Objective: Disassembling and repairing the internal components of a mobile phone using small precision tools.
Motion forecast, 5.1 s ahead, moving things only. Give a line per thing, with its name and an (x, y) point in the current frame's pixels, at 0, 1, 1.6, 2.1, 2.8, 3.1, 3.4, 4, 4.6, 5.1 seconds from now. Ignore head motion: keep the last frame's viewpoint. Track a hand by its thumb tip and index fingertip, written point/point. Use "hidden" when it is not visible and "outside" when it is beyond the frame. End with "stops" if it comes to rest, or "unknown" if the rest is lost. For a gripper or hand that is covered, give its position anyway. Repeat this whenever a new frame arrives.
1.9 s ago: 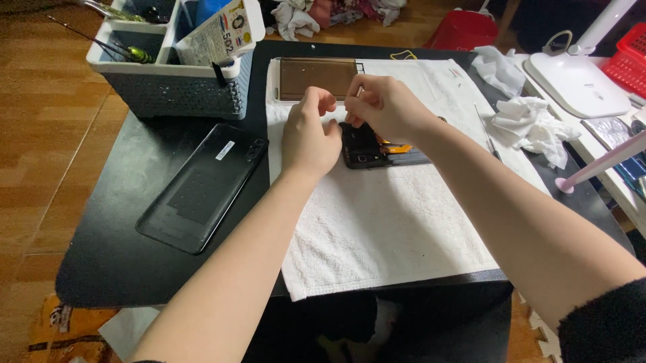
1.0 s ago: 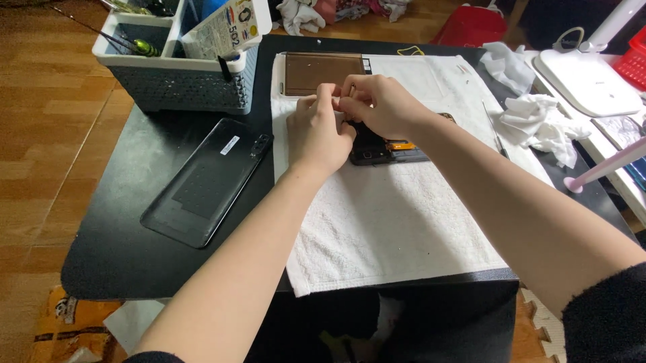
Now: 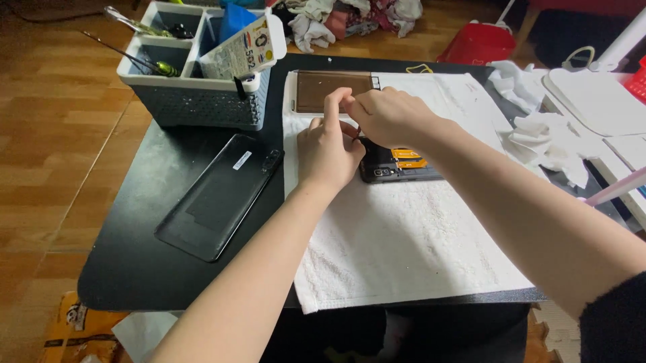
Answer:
small silver precision screwdriver: (354, 113) hidden hidden hidden (349, 122) (347, 120) (356, 119) (374, 117) (393, 115) (450, 138)
left hand: (354, 145)/(348, 99) (360, 139)/(346, 104) (360, 134)/(347, 108) (358, 135)/(346, 111) (362, 137)/(351, 116) (361, 138)/(348, 117) (359, 140)/(350, 119) (358, 132)/(350, 120) (376, 154)/(356, 127) (381, 191)/(369, 121)
right hand: (357, 104)/(367, 133) (357, 111)/(363, 121) (350, 115)/(363, 130) (350, 119)/(363, 136) (350, 107)/(368, 129) (354, 118)/(352, 127) (350, 113)/(359, 126) (353, 122)/(355, 132) (393, 100)/(396, 122) (442, 123)/(438, 152)

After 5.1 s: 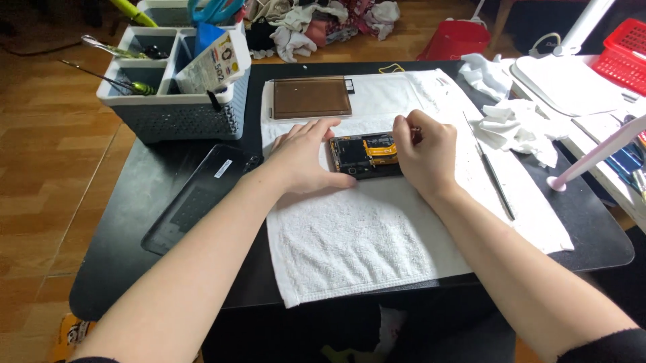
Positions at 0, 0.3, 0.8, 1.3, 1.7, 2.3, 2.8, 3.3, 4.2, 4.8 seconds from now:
small silver precision screwdriver: (415, 130) (415, 133) (420, 130) (420, 129) (419, 130) (420, 128) (419, 129) (419, 129) (403, 116) (371, 123)
left hand: (352, 185)/(338, 121) (356, 123)/(339, 99) (355, 125)/(341, 110) (363, 123)/(342, 109) (353, 123)/(340, 112) (326, 104)/(325, 114) (320, 116)/(330, 115) (332, 111)/(327, 117) (337, 127)/(335, 126) (345, 132)/(343, 126)
right hand: (406, 116)/(406, 144) (406, 119)/(404, 144) (410, 116)/(405, 141) (408, 117)/(403, 142) (408, 117)/(402, 141) (408, 116)/(402, 139) (408, 118)/(402, 139) (406, 118)/(402, 137) (394, 116)/(399, 120) (365, 120)/(359, 127)

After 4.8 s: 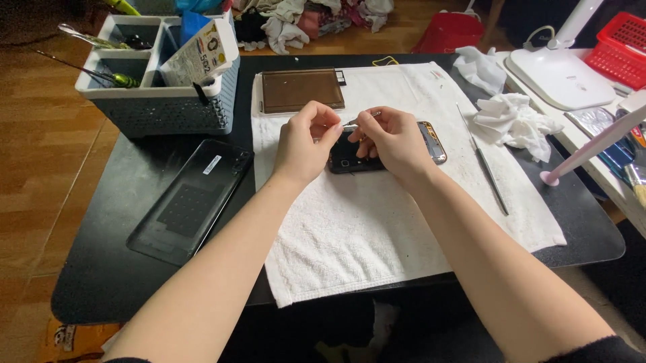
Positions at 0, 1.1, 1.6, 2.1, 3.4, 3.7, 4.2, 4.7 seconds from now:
small silver precision screwdriver: (365, 118) (364, 119) (364, 121) (362, 120) (344, 138) (341, 139) (338, 141) hidden
left hand: (339, 127)/(337, 121) (337, 129)/(335, 120) (339, 129)/(336, 119) (343, 131)/(337, 117) (322, 144)/(324, 122) (321, 144)/(325, 123) (322, 144)/(329, 128) (319, 145)/(327, 128)
right hand: (359, 115)/(354, 122) (357, 114)/(350, 121) (359, 116)/(349, 121) (358, 116)/(350, 117) (339, 146)/(334, 151) (335, 148)/(332, 153) (334, 151)/(331, 155) (327, 145)/(348, 161)

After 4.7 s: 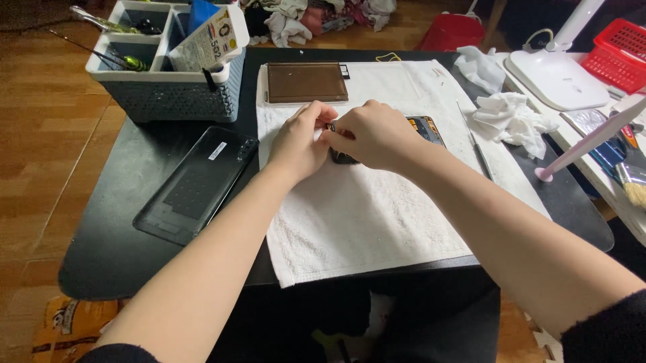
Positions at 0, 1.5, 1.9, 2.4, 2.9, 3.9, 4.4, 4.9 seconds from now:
left hand: (324, 136)/(332, 119) (344, 167)/(344, 108) (343, 169)/(344, 111) (344, 168)/(345, 111) (344, 171)/(344, 113) (335, 167)/(346, 123) (335, 157)/(345, 132) (344, 154)/(349, 136)
right hand: (332, 135)/(352, 151) (338, 144)/(367, 164) (335, 137)/(361, 154) (336, 145)/(350, 148) (346, 153)/(346, 151) (337, 158)/(344, 160) (339, 157)/(341, 157) (343, 155)/(345, 154)

